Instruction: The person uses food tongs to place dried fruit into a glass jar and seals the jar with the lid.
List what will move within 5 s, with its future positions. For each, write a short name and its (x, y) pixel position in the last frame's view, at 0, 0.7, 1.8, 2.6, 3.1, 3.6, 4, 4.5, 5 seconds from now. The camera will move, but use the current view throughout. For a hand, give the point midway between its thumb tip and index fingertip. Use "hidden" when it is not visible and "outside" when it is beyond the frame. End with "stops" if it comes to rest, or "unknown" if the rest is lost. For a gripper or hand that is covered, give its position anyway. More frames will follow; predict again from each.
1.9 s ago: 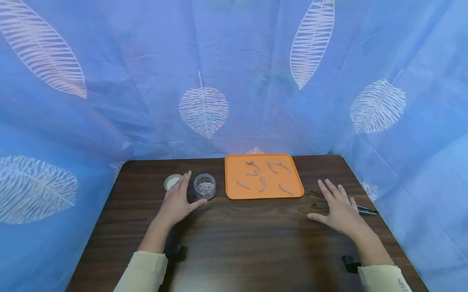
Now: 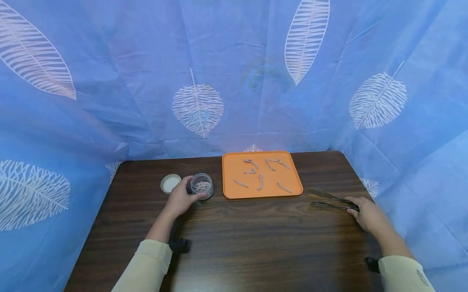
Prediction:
metal food tongs: (338, 201) (336, 199) (315, 192) (307, 190) (306, 190) (306, 190) (306, 191) (305, 190) (297, 186)
dried fruit strip: (283, 189) (283, 189) (283, 189) (283, 189) (283, 189) (282, 187) (282, 188) (281, 186) (275, 184)
right hand: (353, 204) (351, 202) (334, 196) (326, 195) (326, 195) (326, 195) (326, 195) (326, 195) (318, 191)

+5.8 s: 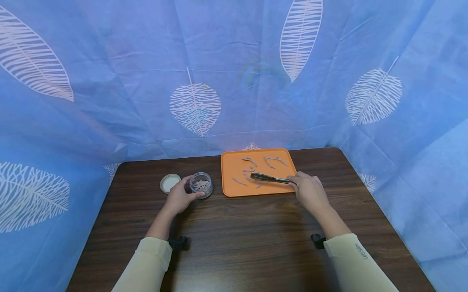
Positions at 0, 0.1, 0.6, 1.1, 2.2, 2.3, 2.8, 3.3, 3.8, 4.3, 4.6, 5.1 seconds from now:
metal food tongs: (272, 179) (268, 179) (254, 181) (240, 180) (223, 178) (223, 178) (225, 176) (234, 175) (248, 175) (265, 175) (276, 175) (279, 179)
dried fruit strip: (249, 179) (246, 179) (233, 182) (218, 183) (202, 182) (202, 183) hidden hidden hidden hidden hidden hidden
right hand: (293, 182) (290, 182) (275, 183) (262, 182) (242, 179) (243, 180) (243, 178) (253, 181) (265, 181) (283, 183) (293, 184) (295, 189)

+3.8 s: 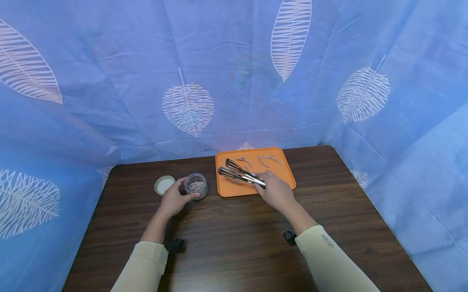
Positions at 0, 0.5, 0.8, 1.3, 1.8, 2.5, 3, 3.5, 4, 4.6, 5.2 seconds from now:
metal food tongs: (243, 174) (259, 174) (270, 174) (274, 178) (275, 181) (275, 182) (275, 182) (273, 181) (267, 179) (257, 178) (242, 176)
dried fruit strip: hidden (256, 180) (256, 180) (256, 180) (256, 180) (257, 179) (258, 178) (257, 178) (251, 177) (240, 175) (224, 174)
right hand: (259, 180) (278, 182) (287, 182) (289, 188) (289, 189) (290, 190) (290, 189) (288, 188) (283, 187) (274, 185) (257, 183)

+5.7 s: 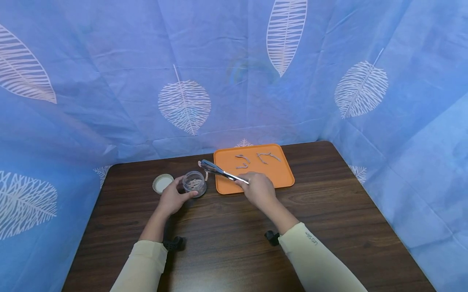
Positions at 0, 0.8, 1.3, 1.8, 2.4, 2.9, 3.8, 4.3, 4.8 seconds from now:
metal food tongs: (224, 173) (213, 177) (214, 179) (217, 180) (224, 179) (241, 179) (271, 171) (280, 170) (280, 171)
dried fruit strip: (206, 171) (195, 176) (195, 182) hidden hidden hidden hidden hidden hidden
right hand: (240, 180) (230, 184) (230, 186) (231, 185) (240, 185) (256, 185) (285, 179) (293, 178) (294, 180)

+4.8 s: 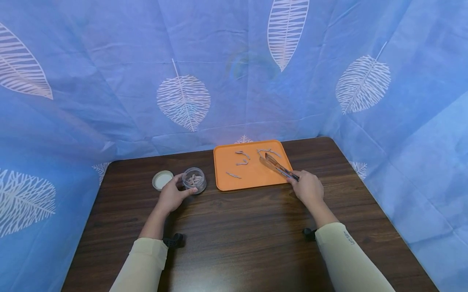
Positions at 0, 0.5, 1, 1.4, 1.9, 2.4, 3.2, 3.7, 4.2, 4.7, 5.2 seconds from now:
metal food tongs: (281, 168) (281, 169) (281, 168) (281, 168) (280, 169) (277, 170) (267, 170) (259, 171) (244, 175) (228, 182) (221, 183)
dried fruit strip: (261, 157) (261, 156) (264, 156) (263, 155) (261, 156) (257, 157) (245, 157) (235, 158) (219, 163) (202, 173) (195, 174)
right hand: (294, 176) (295, 176) (297, 176) (296, 177) (295, 177) (291, 178) (282, 178) (273, 180) (260, 184) (244, 189) (238, 190)

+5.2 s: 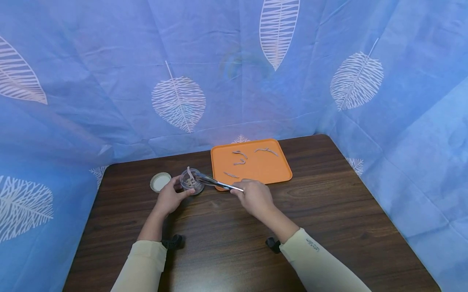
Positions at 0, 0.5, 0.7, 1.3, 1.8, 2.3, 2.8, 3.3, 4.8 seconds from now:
metal food tongs: (218, 183) (218, 182) (219, 182) (228, 178) (246, 172) (257, 168) stops
right hand: (235, 190) (235, 189) (235, 188) (244, 185) (261, 179) (272, 175) stops

